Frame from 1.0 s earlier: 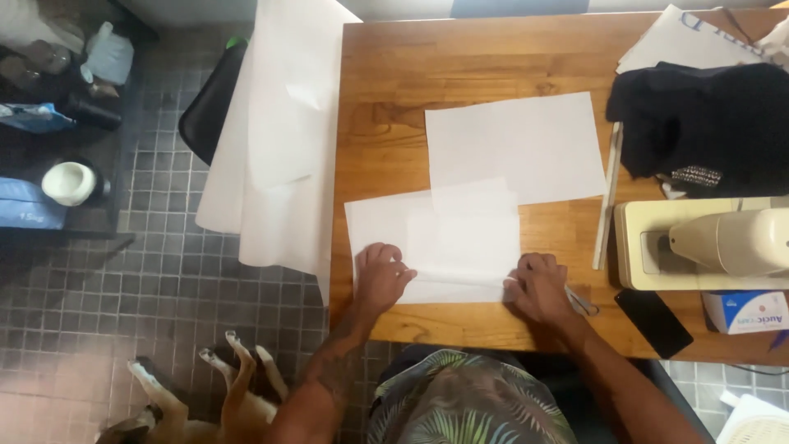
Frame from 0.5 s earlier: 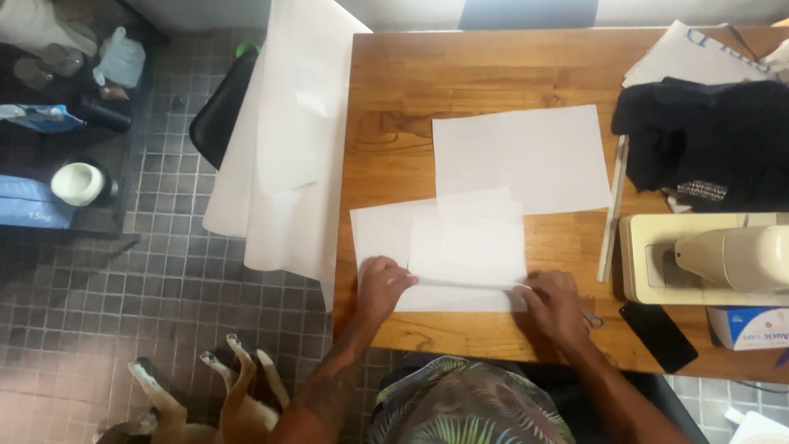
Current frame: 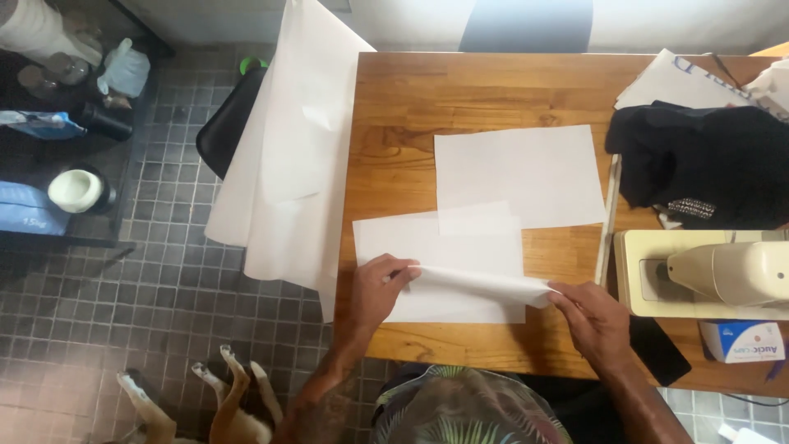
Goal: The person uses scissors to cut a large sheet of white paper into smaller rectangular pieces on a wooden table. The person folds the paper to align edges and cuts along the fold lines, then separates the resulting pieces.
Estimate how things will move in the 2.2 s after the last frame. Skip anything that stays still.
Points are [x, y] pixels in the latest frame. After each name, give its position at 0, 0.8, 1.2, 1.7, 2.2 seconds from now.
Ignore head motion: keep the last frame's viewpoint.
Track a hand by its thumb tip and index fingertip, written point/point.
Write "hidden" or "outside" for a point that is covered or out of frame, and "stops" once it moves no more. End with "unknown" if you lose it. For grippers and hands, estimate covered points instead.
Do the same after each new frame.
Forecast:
small white paper sheet: [480, 282] [494, 251] [488, 267] [488, 253] [500, 270]
left hand: [418, 271]/[417, 265] [420, 256]/[418, 250] [428, 256]/[413, 220] [419, 252]/[423, 237] [425, 264]/[424, 245]
right hand: [552, 299]/[551, 284] [552, 287]/[566, 264] [551, 276]/[573, 248] [560, 274]/[580, 245] [565, 297]/[578, 266]

